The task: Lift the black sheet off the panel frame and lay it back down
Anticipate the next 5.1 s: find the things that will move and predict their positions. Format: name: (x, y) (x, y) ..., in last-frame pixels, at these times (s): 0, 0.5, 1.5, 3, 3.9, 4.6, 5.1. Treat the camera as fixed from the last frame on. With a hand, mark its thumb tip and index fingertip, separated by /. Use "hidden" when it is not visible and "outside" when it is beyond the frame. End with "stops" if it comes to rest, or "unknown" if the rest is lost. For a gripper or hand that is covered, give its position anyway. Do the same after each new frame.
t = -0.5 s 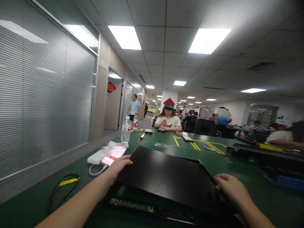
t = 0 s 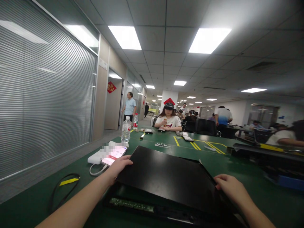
black sheet: (166, 174) (166, 174) (167, 174) (167, 174) (167, 181) stops
left hand: (133, 163)/(137, 157) (133, 163)/(137, 157) (135, 163)/(137, 157) (135, 162)/(137, 156) (131, 170)/(132, 169) stops

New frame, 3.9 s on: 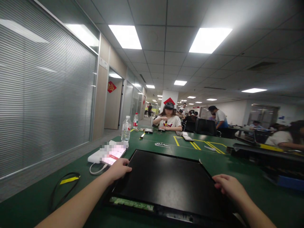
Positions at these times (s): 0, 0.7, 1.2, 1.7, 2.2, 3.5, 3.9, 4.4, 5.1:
left hand: (131, 169)/(132, 168) (133, 169)/(133, 169) (133, 168)/(133, 169) (126, 168)/(133, 170) (124, 167)/(131, 168) stops

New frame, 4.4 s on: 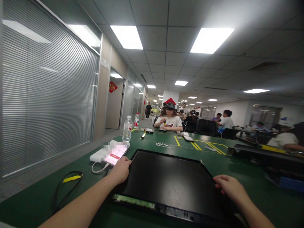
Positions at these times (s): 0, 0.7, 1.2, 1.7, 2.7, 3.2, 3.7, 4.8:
black sheet: (170, 179) (169, 180) (168, 180) (169, 179) (169, 174) (170, 173) (170, 176) (170, 170)
black panel frame with circuit board: (167, 209) (167, 209) (167, 209) (167, 209) (168, 203) (170, 206) (168, 212) (168, 212)
left hand: (128, 166)/(132, 166) (126, 166)/(132, 165) (128, 165)/(128, 165) (125, 164)/(128, 167) (134, 157)/(131, 151) (138, 155)/(138, 151) (136, 153)/(137, 158) (138, 152)/(139, 150)
right hand: (216, 178)/(213, 180) (215, 177)/(213, 180) (220, 177)/(218, 179) (221, 178)/(216, 178) (222, 177)/(218, 180) (222, 178)/(218, 181) (222, 177)/(218, 180) (218, 175)/(215, 177)

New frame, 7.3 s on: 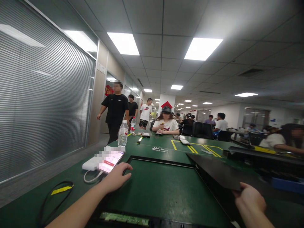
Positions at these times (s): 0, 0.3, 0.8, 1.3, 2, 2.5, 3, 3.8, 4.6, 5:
black sheet: (230, 175) (228, 177) (227, 176) (222, 171) (196, 162) (177, 169) (171, 161) (166, 177) (165, 182) (165, 182)
left hand: (131, 173)/(133, 169) (130, 174)/(132, 170) (129, 175)/(132, 171) (129, 174)/(132, 170) (126, 154)/(128, 156) (131, 161)/(130, 158) (128, 159)/(126, 153) (131, 166)/(130, 164) (131, 171)/(129, 164) (131, 171)/(129, 165)
right hand: (237, 182)/(244, 182) (237, 191)/(246, 191) (235, 190)/(246, 191) (232, 183)/(242, 184) (225, 174)/(227, 172) unknown

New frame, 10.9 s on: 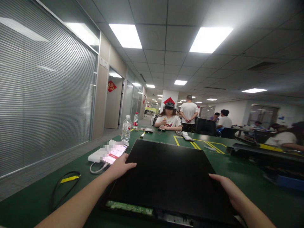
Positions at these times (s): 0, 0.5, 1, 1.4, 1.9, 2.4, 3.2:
left hand: (136, 163)/(133, 160) (131, 157)/(130, 158) (129, 158)/(129, 159) (127, 158)/(129, 159) (127, 157)/(129, 156) (128, 159)/(130, 158) (132, 160)/(135, 157)
right hand: (209, 174)/(206, 178) (210, 173)/(202, 175) (211, 173)/(212, 168) (211, 173)/(210, 168) (211, 172)/(210, 171) (211, 173)/(210, 172) (215, 172)/(213, 173)

